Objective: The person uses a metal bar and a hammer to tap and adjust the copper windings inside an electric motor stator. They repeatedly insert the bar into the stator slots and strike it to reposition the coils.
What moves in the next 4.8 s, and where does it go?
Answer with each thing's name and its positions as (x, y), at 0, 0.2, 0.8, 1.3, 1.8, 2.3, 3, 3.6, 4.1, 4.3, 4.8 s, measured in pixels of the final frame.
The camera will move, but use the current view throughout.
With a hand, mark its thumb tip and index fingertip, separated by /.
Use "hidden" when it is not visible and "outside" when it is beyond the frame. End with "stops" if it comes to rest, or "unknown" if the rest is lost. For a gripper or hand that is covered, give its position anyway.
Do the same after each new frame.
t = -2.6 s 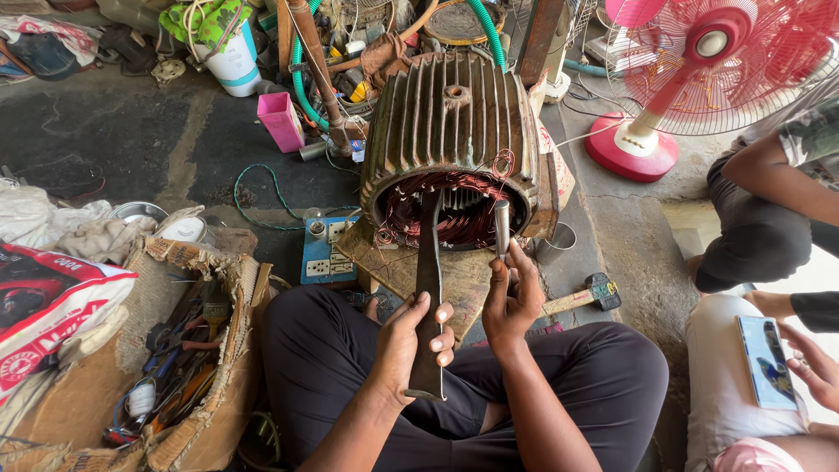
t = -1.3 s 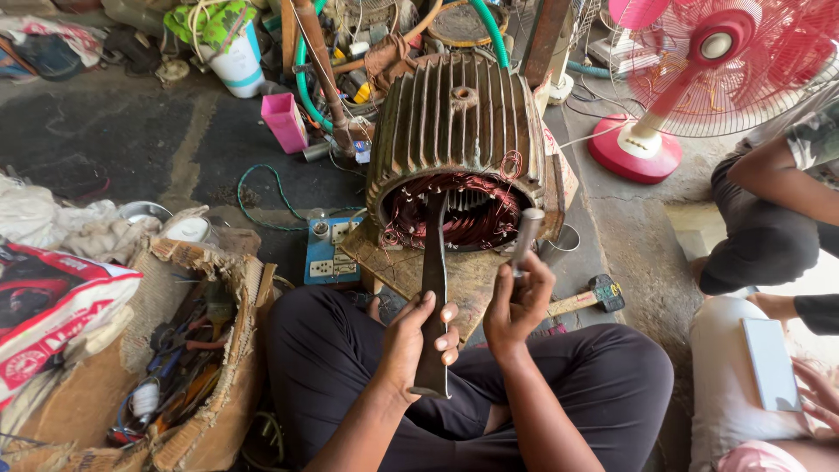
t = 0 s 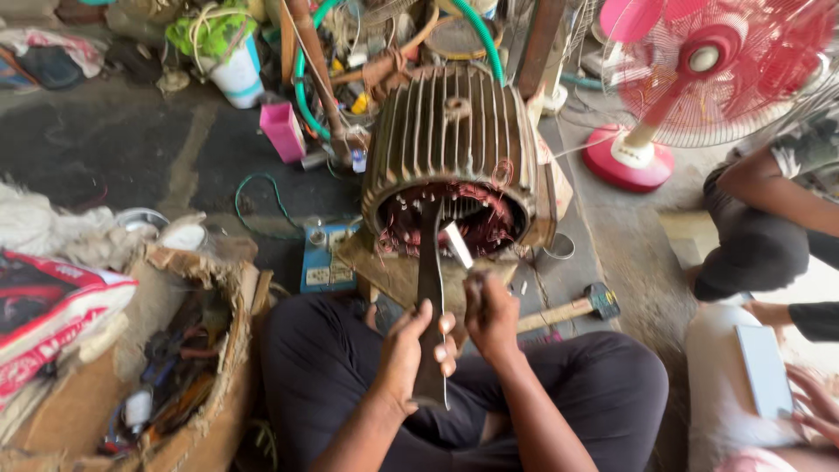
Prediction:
flat dark metal bar: (430, 302) (428, 299) (425, 302) (428, 307) (428, 305) (431, 310) (433, 301) (428, 280) (434, 279) (435, 287) (437, 287)
shiny steel rod: (464, 257) (480, 260) (487, 248) (456, 254) (489, 250) (488, 254) (466, 267) (483, 256) (485, 254) (469, 256) (488, 254)
left hand: (424, 293)/(434, 302) (423, 298)/(431, 305) (418, 301)/(433, 319) (422, 316)/(434, 327) (423, 308)/(436, 323) (427, 316)/(439, 328) (427, 293)/(436, 298) (423, 275)/(430, 286) (428, 273)/(438, 282) (429, 276)/(438, 278) (432, 287)/(442, 296)
right hand: (468, 275)/(468, 271) (480, 280)/(484, 273) (470, 271)/(473, 270) (483, 277)/(478, 271) (488, 277)/(490, 271) (484, 276)/(490, 270) (464, 278)/(467, 270) (478, 274)/(485, 269) (472, 271)/(480, 263) (468, 266)/(471, 257) (481, 270)/(488, 265)

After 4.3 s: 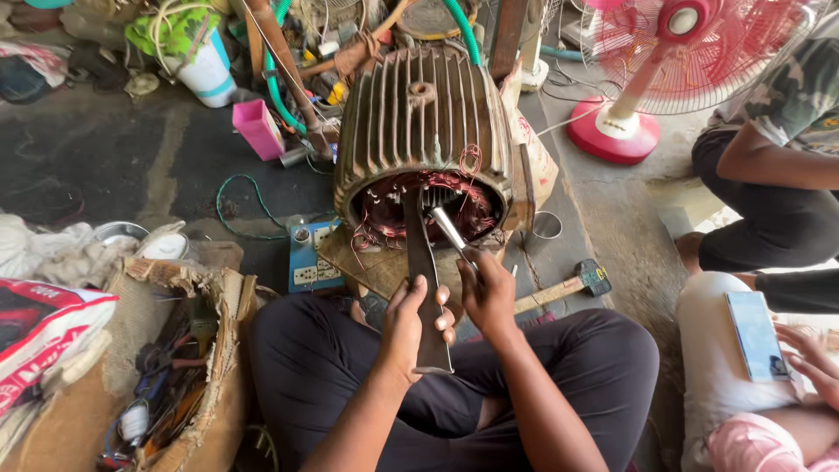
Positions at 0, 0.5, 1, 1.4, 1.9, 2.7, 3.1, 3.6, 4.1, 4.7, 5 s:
shiny steel rod: (459, 243) (478, 239) (479, 253) (489, 251) (477, 247) (485, 258) (455, 252) (453, 255) (605, 412) (498, 455) (493, 358)
left hand: (417, 266)/(426, 267) (421, 277)/(432, 285) (420, 283)/(428, 294) (422, 281)/(429, 290) (426, 280)/(434, 288) (424, 282)/(433, 290) (431, 287)/(442, 292) (426, 289)/(439, 291) (427, 312)/(430, 319) (402, 286)/(420, 294) (403, 280)/(422, 290)
right hand: (458, 252)/(461, 243) (472, 255)/(479, 251) (478, 264)/(480, 259) (482, 270)/(500, 249) (473, 266)/(488, 242) (469, 273)/(481, 251) (457, 273)/(461, 243) (458, 274)/(460, 248) (490, 312)/(504, 285) (488, 300)/(504, 278) (486, 296)/(506, 279)

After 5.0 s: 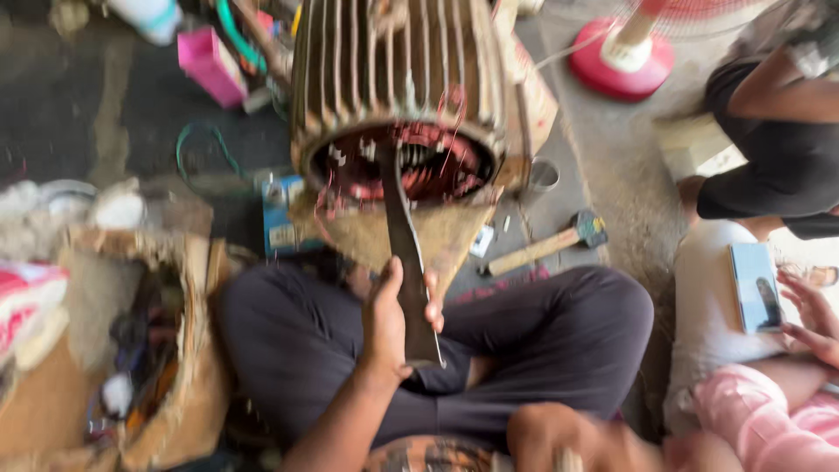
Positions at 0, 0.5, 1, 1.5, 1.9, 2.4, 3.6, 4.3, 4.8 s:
flat dark metal bar: (406, 253) (403, 258) (409, 263) (407, 256) (407, 257) (407, 261) (411, 236) (415, 247) (413, 252)
shiny steel rod: (490, 352) (486, 221) (455, 224) (433, 223) (457, 218) (522, 224) (436, 200) (450, 216) (459, 212)
left hand: (392, 262)/(414, 272) (390, 262)/(408, 269) (398, 268)/(417, 281) (398, 257)/(418, 267) (397, 261)/(415, 271) (398, 268)/(414, 278) (402, 238)/(420, 242) (401, 245)/(420, 247) (405, 260)/(423, 267)
right hand: (483, 282)/(506, 264) (481, 240)/(494, 218) (456, 248)/(461, 240) (440, 253)/(441, 233) (458, 245)/(471, 217) (503, 254)/(530, 233) (459, 233)/(456, 197) (459, 248)/(461, 221) (452, 245)/(455, 211)

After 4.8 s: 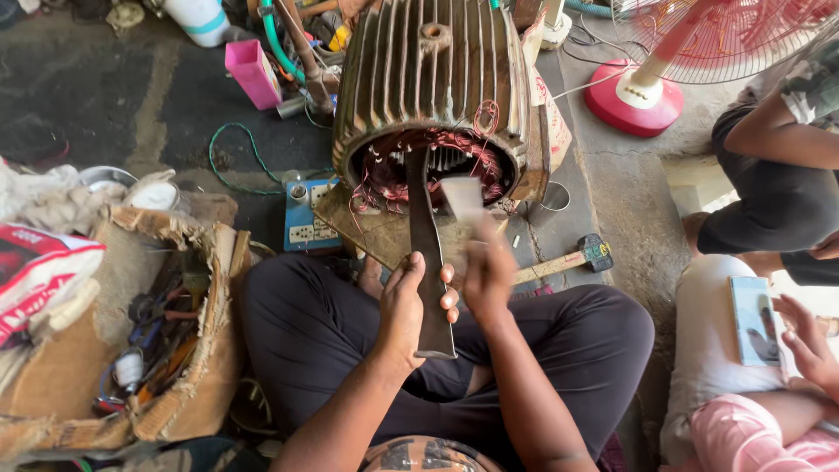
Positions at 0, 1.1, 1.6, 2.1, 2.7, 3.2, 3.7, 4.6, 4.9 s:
flat dark metal bar: (426, 250) (425, 272) (425, 263) (423, 239) (426, 254) (420, 247) (424, 266) (425, 280) (420, 258)
shiny steel rod: (469, 216) (483, 222) (509, 217) (457, 206) (448, 220) (541, 245) (445, 223) (459, 224) (478, 218)
left hand: (418, 257)/(434, 264) (415, 281)/(433, 287) (413, 269)/(428, 278) (411, 239)/(429, 247) (423, 265)/(439, 266) (417, 244)/(423, 254) (424, 277)/(435, 279) (424, 289)/(433, 295) (419, 262)/(424, 270)
right hand: (461, 248)/(466, 215) (470, 249)/(473, 230) (487, 238)/(487, 220) (462, 231)/(463, 197) (453, 245)/(457, 211) (507, 249)/(517, 238) (472, 253)/(469, 239) (464, 240)/(467, 237) (473, 236)/(472, 225)

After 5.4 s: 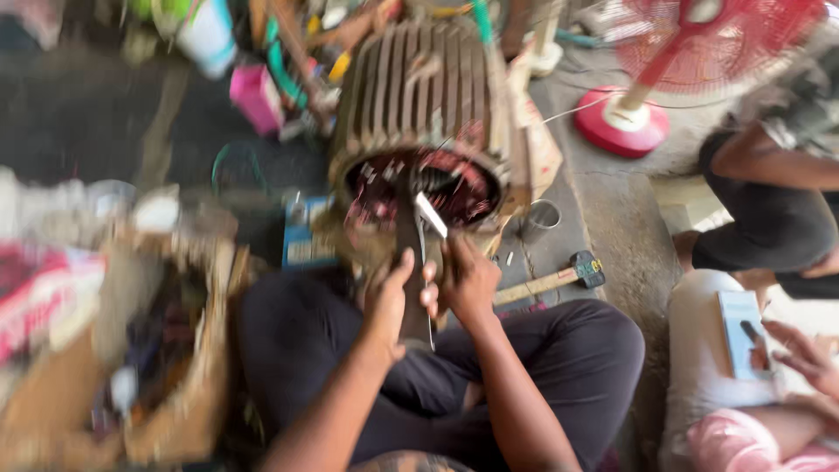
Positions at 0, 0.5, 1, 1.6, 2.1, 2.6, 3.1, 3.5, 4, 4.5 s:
flat dark metal bar: (410, 256) (411, 252) (414, 275) (416, 257) (437, 283) (415, 269) (437, 266) (438, 269) (438, 289) (435, 287)
shiny steel rod: (442, 229) (487, 246) (444, 240) (480, 260) (483, 271) (494, 239) (514, 222) (516, 205) (461, 219) (471, 231)
left hand: (410, 253)/(420, 262) (407, 250)/(416, 256) (413, 286)/(424, 288) (409, 246)/(423, 263) (459, 308)/(450, 304) (414, 273)/(425, 285) (432, 269)/(447, 283) (433, 278)/(450, 293) (441, 297)/(448, 311) (440, 307)/(446, 319)
right hand: (448, 254)/(451, 240) (477, 258)/(474, 247) (446, 255)/(450, 247) (481, 274)/(485, 268) (480, 286)/(496, 265) (495, 253)/(503, 230) (510, 237)/(529, 218) (520, 221)/(514, 207) (464, 218)/(460, 197) (476, 242)/(474, 222)

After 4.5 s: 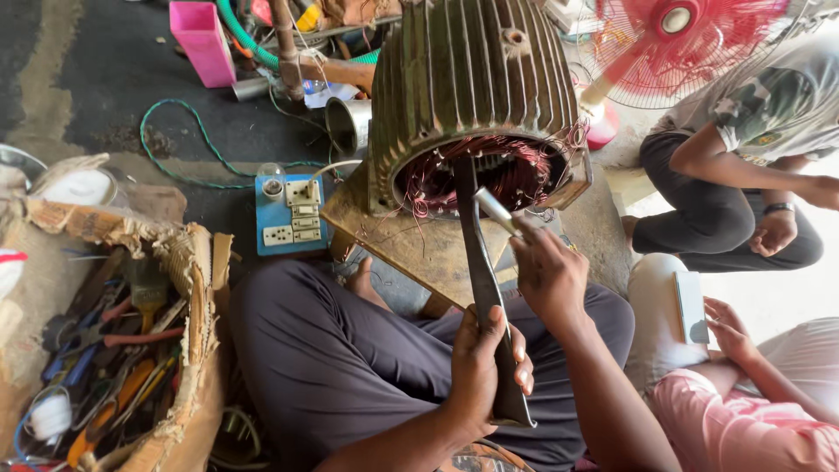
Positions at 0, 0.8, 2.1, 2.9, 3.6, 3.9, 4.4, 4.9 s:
flat dark metal bar: (485, 287) (477, 292) (488, 261) (490, 276) (489, 268) (484, 260) (489, 269) (483, 263)
shiny steel rod: (514, 228) (524, 224) (638, 220) (542, 215) (572, 210) (548, 216) (518, 230) (644, 228)
left hand: (496, 309)/(497, 320) (481, 311)/(491, 328) (482, 260)/(500, 276) (490, 278)/(502, 293) (484, 273)/(499, 288) (481, 261)/(491, 274) (489, 265)/(498, 278) (476, 259)/(489, 274)
right hand: (518, 240)/(520, 219) (534, 244)/(538, 226) (615, 222)/(616, 217) (563, 236)/(555, 227) (556, 231)/(551, 218) (556, 242)/(557, 234) (528, 244)/(532, 226) (588, 241)/(593, 232)

